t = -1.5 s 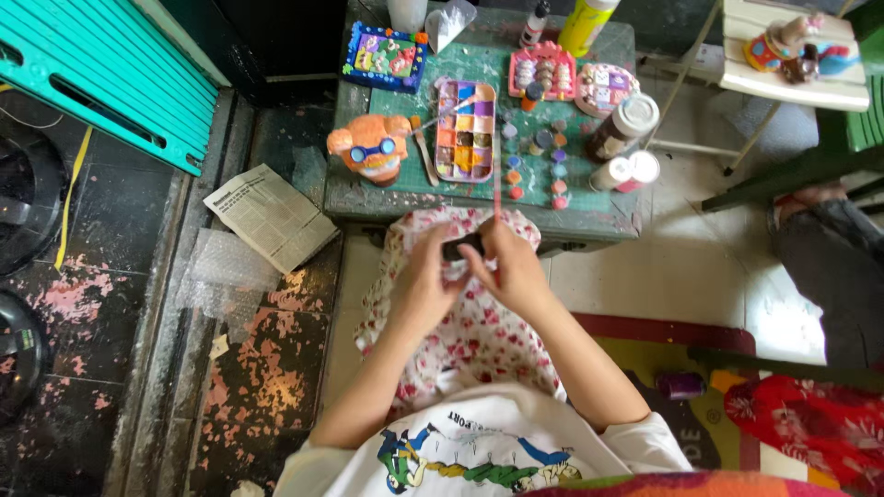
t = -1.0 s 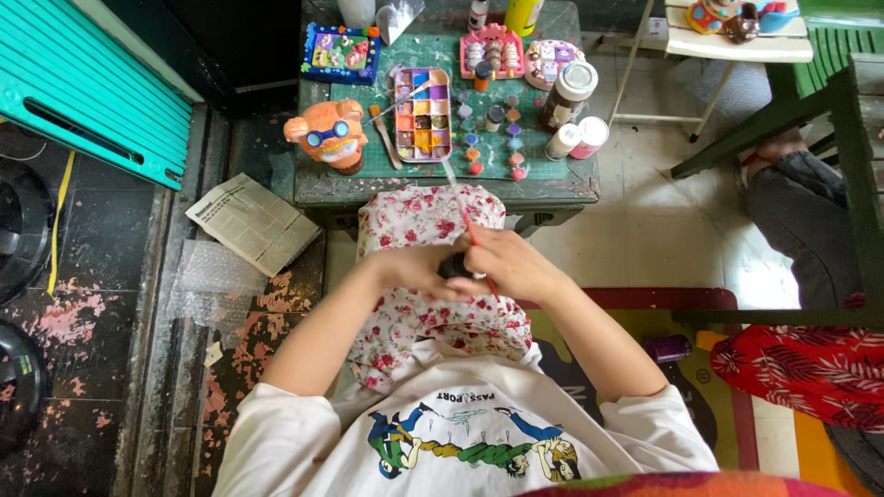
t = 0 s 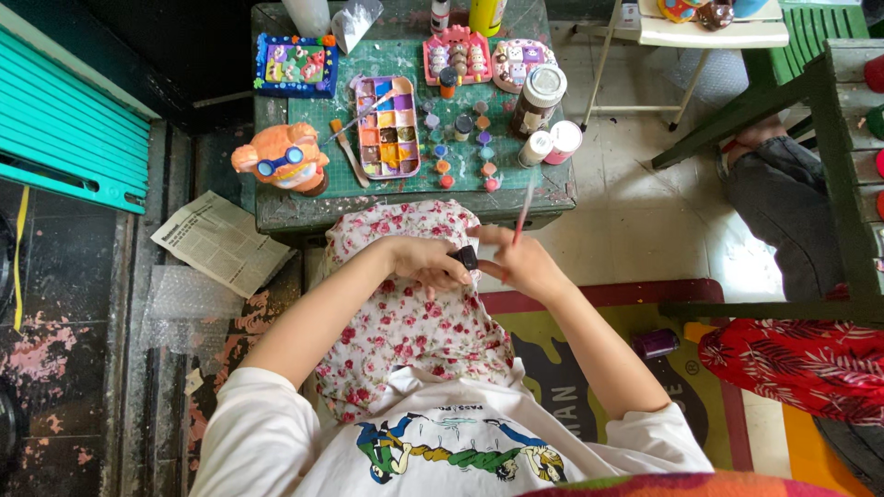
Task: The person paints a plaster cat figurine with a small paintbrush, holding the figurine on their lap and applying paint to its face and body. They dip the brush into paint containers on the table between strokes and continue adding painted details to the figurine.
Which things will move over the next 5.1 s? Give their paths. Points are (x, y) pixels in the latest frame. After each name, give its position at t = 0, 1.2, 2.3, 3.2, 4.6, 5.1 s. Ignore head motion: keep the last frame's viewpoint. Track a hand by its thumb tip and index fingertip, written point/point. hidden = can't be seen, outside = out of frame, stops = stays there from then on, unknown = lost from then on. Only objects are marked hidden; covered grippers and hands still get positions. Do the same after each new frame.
thin red paintbrush: (524, 215) (568, 182) (480, 230) (474, 226) (548, 181) (569, 181)
small black paint pot: (457, 258) (468, 151) stops
black paint pot lid: (468, 257) (521, 184) stops
left hand: (466, 278)/(450, 276) (479, 157)/(467, 115) (420, 215)/(417, 214) (407, 227)/(407, 209) (441, 174)/(436, 157) (437, 177)/(432, 161)
right hand: (484, 267)/(479, 241) (509, 171)/(534, 161) (484, 230)/(484, 232) (481, 222)/(488, 223) (537, 181)/(540, 183) (554, 175)/(557, 180)

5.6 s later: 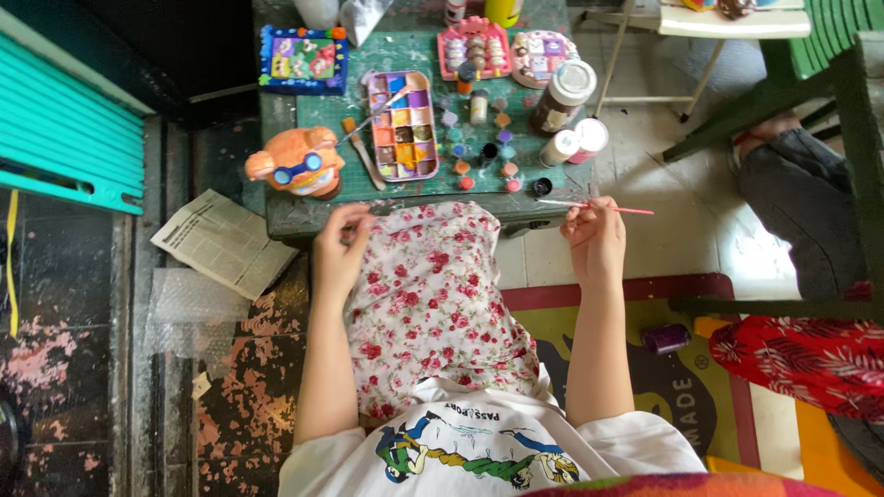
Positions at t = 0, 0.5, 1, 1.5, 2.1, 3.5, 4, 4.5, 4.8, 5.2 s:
orange plaster cat figurine: (297, 163) (297, 163) (296, 161) (337, 183) (411, 217) (416, 223) (420, 221) stops
thin red paintbrush: (597, 207) (611, 217) (601, 226) (586, 245) (555, 245) (515, 249) (523, 239) (537, 231) (536, 234) (530, 247)
left hand: (369, 223)/(365, 210) (322, 217)/(250, 186) (333, 175)/(304, 151) (369, 216)/(350, 193) (429, 243)/(418, 221) (432, 255)/(419, 228) (436, 253)/(422, 227) (442, 251)/(428, 226) (438, 256)/(428, 227) (439, 259)/(429, 229)
right hand: (600, 200)/(594, 205) (588, 200)/(595, 202) (599, 219)/(592, 210) (570, 240)/(561, 237) (512, 232)/(517, 228) (455, 229)/(470, 234) (461, 221)/(472, 222) (496, 217)/(507, 220) (480, 227)/(495, 227) (472, 236)/(485, 235)

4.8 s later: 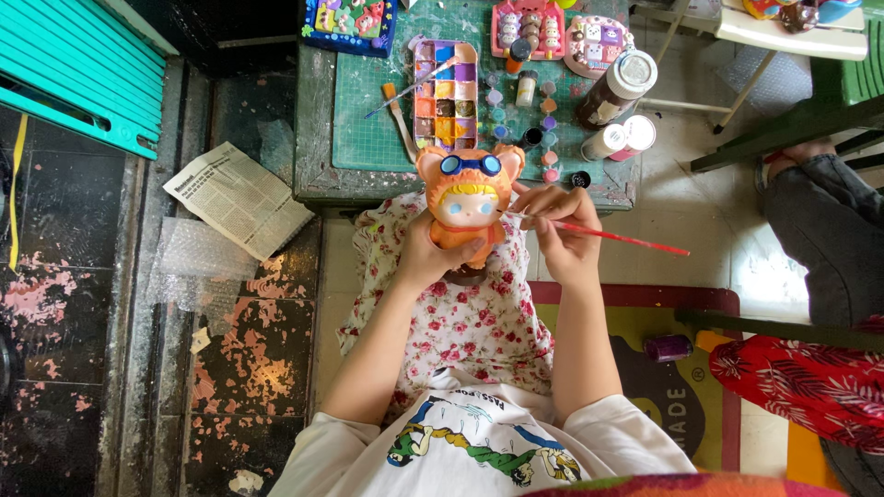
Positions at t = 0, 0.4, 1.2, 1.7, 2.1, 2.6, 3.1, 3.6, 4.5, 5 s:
thin red paintbrush: (594, 232) (585, 245) (596, 234) (590, 235) (592, 238) (596, 240) (588, 249) (583, 249) (577, 250) (575, 249)
right hand: (535, 217)/(551, 219) (523, 226)/(538, 226) (539, 217)/(539, 214) (524, 218)/(526, 216) (520, 221)/(531, 223) (530, 219)/(536, 222) (526, 222)/(534, 226) (517, 221)/(530, 225) (511, 223)/(525, 221) (508, 224)/(523, 221)

